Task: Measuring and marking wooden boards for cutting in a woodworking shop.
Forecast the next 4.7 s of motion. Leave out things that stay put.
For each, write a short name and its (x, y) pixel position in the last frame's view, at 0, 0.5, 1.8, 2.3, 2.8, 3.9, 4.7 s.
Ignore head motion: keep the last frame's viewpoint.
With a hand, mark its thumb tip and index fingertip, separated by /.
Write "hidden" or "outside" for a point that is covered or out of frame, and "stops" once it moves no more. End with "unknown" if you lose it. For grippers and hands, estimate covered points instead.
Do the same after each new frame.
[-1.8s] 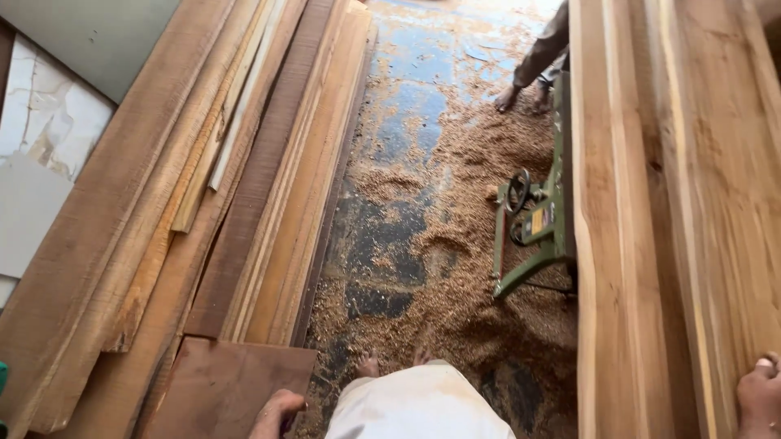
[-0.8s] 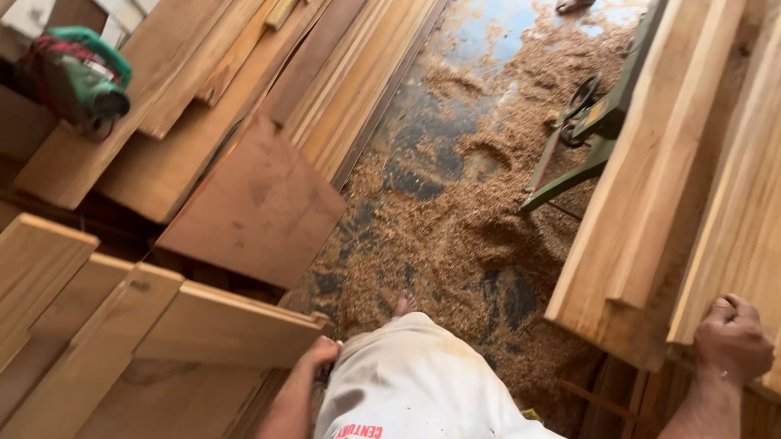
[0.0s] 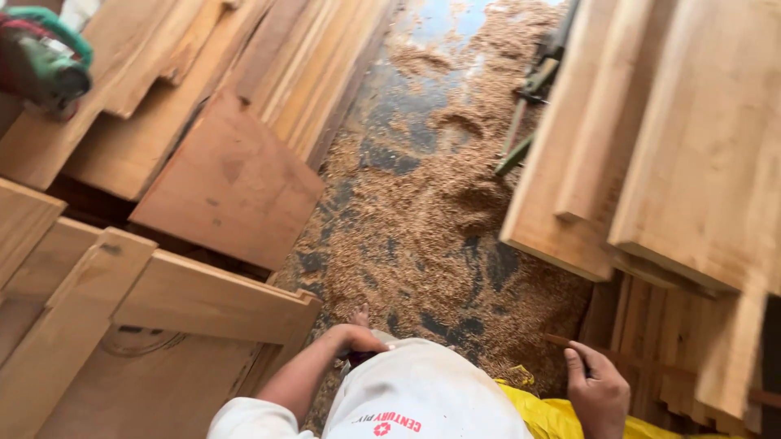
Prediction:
long narrow wooden strip: (759, 244) (759, 244) outside outside outside outside outside
left hand: (394, 353)/(381, 354) (363, 311)/(355, 306) (609, 245)/(602, 252) (617, 242)/(607, 252) (616, 248)/(600, 253) (618, 247)/(607, 255) (618, 266)/(601, 258)
right hand: (571, 350)/(577, 344) (514, 338)/(521, 331) (623, 320)/(615, 285) (611, 315)/(627, 277) (621, 292)/(635, 260) (631, 279)/(635, 251) (651, 280)/(652, 244)

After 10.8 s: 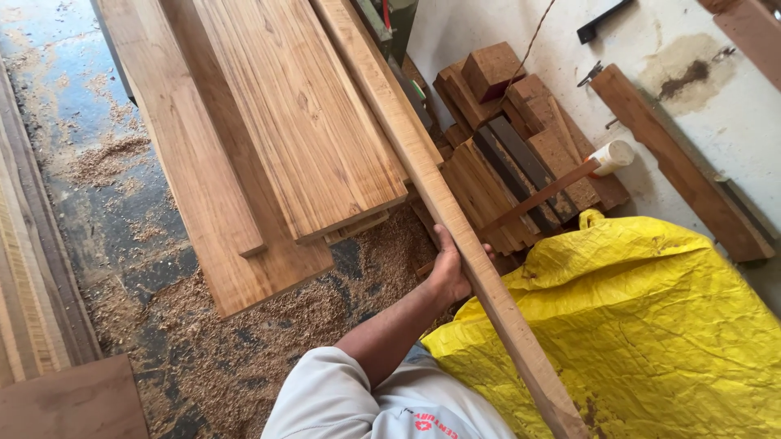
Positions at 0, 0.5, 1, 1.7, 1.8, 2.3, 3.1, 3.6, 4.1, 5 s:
long narrow wooden strip: (445, 210) (440, 175) (408, 166) (263, 77) (265, 84) (308, 75) (375, 77) (455, 156) (542, 213) (384, 145)
white and blue marking pen: hidden hidden hidden (398, 220) (399, 221) (436, 215) (538, 294) (637, 372) hidden hidden
left hand: (437, 226)/(479, 241) (465, 189)/(440, 193) (434, 235)/(450, 230) (238, 152)/(310, 119) (239, 145)/(311, 112) (276, 135)/(341, 113) (378, 149)/(410, 128) (548, 207)/(486, 115) (575, 238)/(567, 139) (390, 291)/(382, 206)

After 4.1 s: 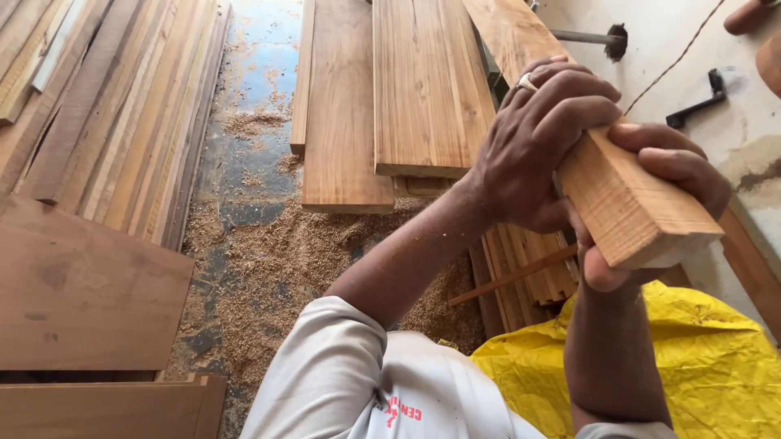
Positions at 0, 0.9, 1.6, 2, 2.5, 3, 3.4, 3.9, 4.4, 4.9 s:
long narrow wooden strip: (586, 152) (465, 134) (409, 155) (426, 162) (435, 180) (439, 195) (438, 186) (435, 174) (441, 176) (456, 196)
left hand: (608, 185)/(611, 109) (439, 252)/(445, 196) (407, 260)/(431, 262) (415, 267)/(443, 274) (442, 285)/(444, 282) (450, 292)/(442, 283) (447, 293)/(443, 291) (437, 281)/(443, 289) (442, 292)/(443, 293) (440, 293)/(441, 294)
right hand: (594, 276)/(661, 157) (468, 320)/(516, 261) (420, 338)/(447, 287) (415, 335)/(450, 296) (449, 335)/(455, 291) (458, 337)/(459, 297) (469, 319)/(460, 310) (462, 310)/(448, 308) (452, 333)/(479, 300) (482, 339)/(470, 318)

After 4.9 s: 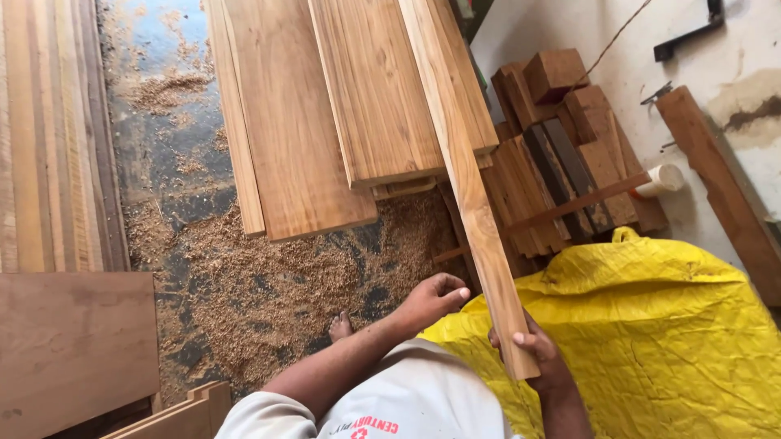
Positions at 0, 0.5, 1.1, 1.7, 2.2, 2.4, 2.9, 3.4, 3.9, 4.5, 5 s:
long narrow wooden strip: (466, 183) (461, 158) (455, 150) (442, 142) (455, 144) (454, 143) (455, 159) (433, 132) (452, 130) (444, 138) (451, 158)
left hand: (467, 292)/(464, 289) (462, 288)/(460, 289) (468, 281)/(466, 285) (475, 255)/(474, 257) (474, 253)/(476, 254) (467, 248)/(470, 249) (446, 190)/(456, 193) (460, 177)/(466, 188) (478, 161)/(465, 170) (459, 173)/(423, 180) (435, 176)/(451, 185)
right hand: (519, 335)/(497, 308) (526, 334)/(507, 309) (517, 340)/(526, 296) (502, 344)/(518, 296) (512, 336)/(545, 291) (513, 327)/(546, 291) (492, 318)/(527, 291) (503, 311)/(508, 274) (505, 287)/(499, 257) (486, 287)/(479, 253) (510, 259)/(501, 233)

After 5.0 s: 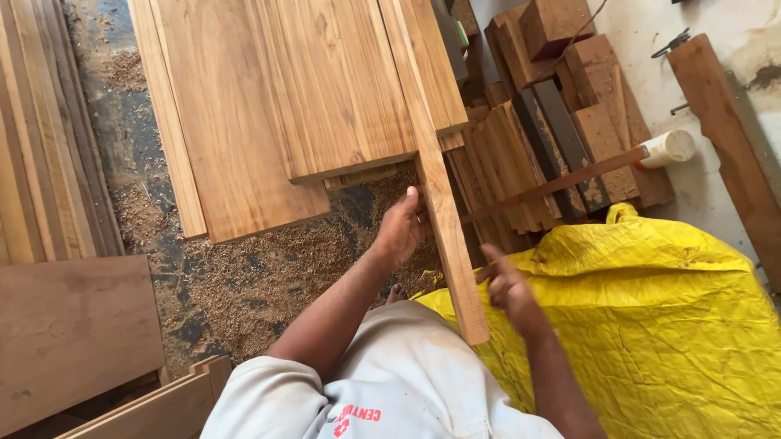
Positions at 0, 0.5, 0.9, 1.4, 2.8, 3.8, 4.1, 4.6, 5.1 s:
long narrow wooden strip: (433, 168) (436, 159) (435, 164) (444, 191) (433, 192) (435, 172) (425, 139) (421, 125) (425, 115)
white and blue marking pen: hidden hidden (491, 191) (463, 166) (450, 168) (494, 227) hidden hidden hidden
left hand: (414, 189)/(435, 196) (461, 234)/(452, 229) (457, 235)/(449, 232) (458, 236)/(449, 231) (450, 240)/(441, 236) (455, 237)/(436, 233) (453, 225)/(441, 222) (423, 154)/(425, 160) (434, 154)/(435, 163)
right hand: (492, 278)/(486, 248) (510, 207)/(508, 203) (494, 171)/(484, 175) (463, 165)/(458, 158) (457, 163)/(453, 162) (492, 229)/(486, 218) (491, 288)/(467, 287) (470, 285)/(459, 285) (472, 280)/(461, 280)

